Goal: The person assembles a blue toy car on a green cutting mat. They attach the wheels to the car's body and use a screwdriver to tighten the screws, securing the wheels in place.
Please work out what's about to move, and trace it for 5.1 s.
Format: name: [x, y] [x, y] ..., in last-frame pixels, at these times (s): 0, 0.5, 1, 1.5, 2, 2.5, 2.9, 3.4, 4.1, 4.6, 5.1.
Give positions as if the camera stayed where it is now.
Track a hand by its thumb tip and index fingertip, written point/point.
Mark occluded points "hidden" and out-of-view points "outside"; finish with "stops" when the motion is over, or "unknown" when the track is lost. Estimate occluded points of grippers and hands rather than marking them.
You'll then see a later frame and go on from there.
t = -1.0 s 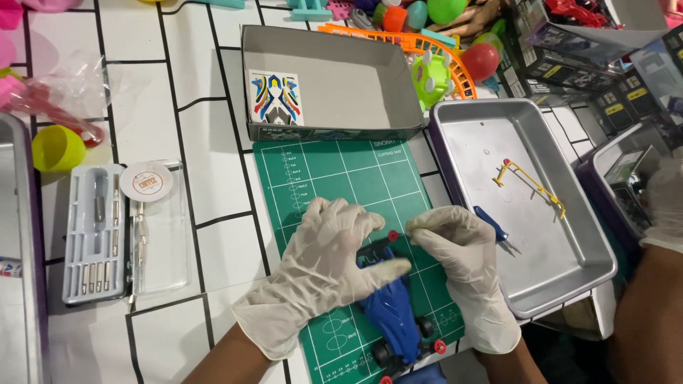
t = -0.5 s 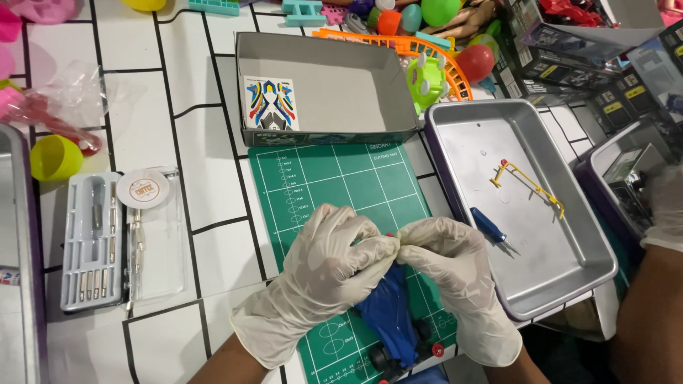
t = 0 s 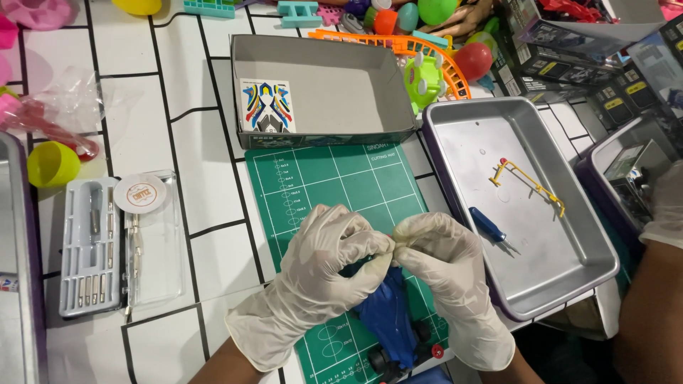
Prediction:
tiny metal screw: [394, 245] [410, 239] [397, 236] [387, 235] stops
left hand: [390, 241]/[384, 248] [398, 262]/[368, 221] [405, 300]/[369, 247] stops
right hand: [397, 252]/[403, 234] [415, 242]/[426, 229] [403, 241]/[414, 241] [397, 241]/[404, 244] [397, 241]/[404, 244] [397, 238]/[397, 244] [401, 240]/[399, 245] [398, 238]/[395, 245] [404, 239]/[402, 251] [396, 240]/[393, 243] [402, 242]/[406, 248]

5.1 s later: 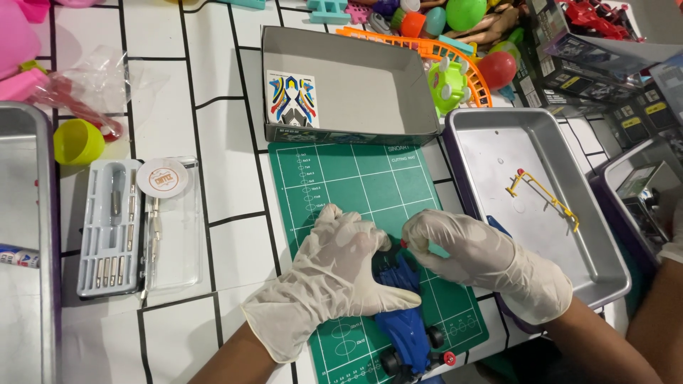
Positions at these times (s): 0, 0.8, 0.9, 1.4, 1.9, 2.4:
right hand: [419, 246]/[424, 251] [415, 245]/[421, 249] [414, 245]/[421, 248] [412, 244]/[401, 242] [412, 245]/[396, 240] [410, 246]/[393, 244]

